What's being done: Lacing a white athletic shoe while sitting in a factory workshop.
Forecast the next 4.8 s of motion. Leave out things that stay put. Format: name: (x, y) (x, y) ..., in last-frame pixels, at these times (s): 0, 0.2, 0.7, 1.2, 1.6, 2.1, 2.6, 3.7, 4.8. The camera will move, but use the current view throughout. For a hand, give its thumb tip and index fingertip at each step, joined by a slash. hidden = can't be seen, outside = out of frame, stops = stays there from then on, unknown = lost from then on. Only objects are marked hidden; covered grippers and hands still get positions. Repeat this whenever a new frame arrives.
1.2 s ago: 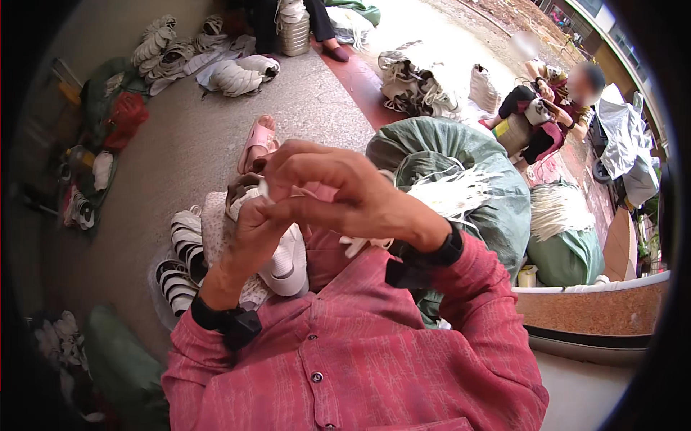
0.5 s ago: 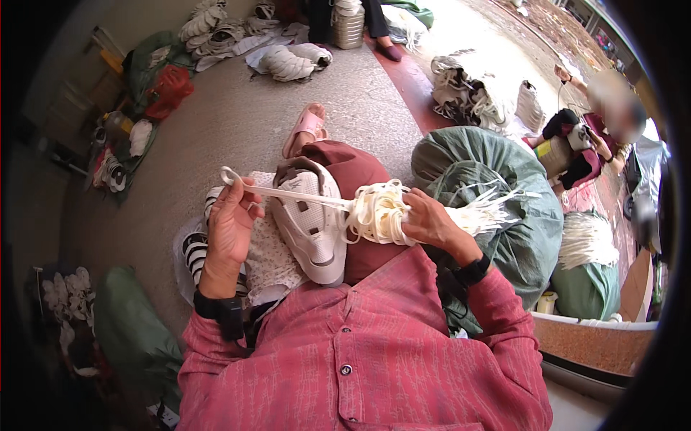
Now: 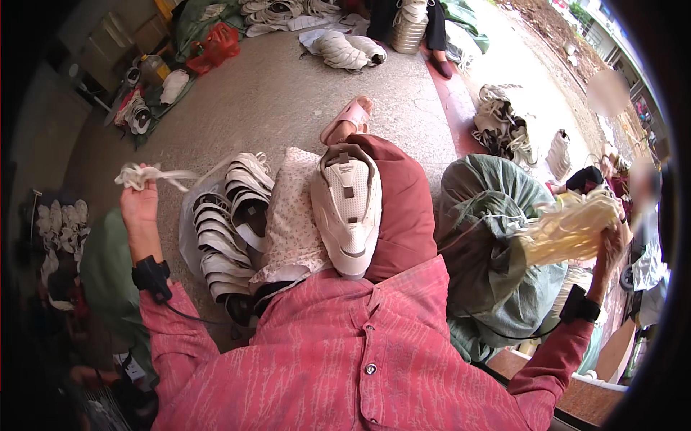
white shoelace: (146, 175) (164, 195) (358, 216) (359, 261) (316, 236) (345, 230) (354, 249) (340, 155) (343, 199)
bundle of white shoelaces: (567, 228) (578, 246) (536, 258) stops
left hand: (126, 175)/(132, 167) (131, 185)/(138, 178) (354, 217)/(352, 214) (306, 235)/(318, 251) (168, 202)/(179, 186) (170, 210)/(169, 208) (145, 224)/(146, 214) (346, 160)/(343, 150) (350, 218)/(348, 208)
right hand: (608, 226)/(612, 213) (598, 248)/(605, 240) (391, 225)/(385, 183) (421, 260)/(417, 269) (464, 248)/(467, 269) (536, 219)/(530, 211) (588, 238)/(588, 230) (366, 146)/(363, 144) (371, 217)/(373, 211)

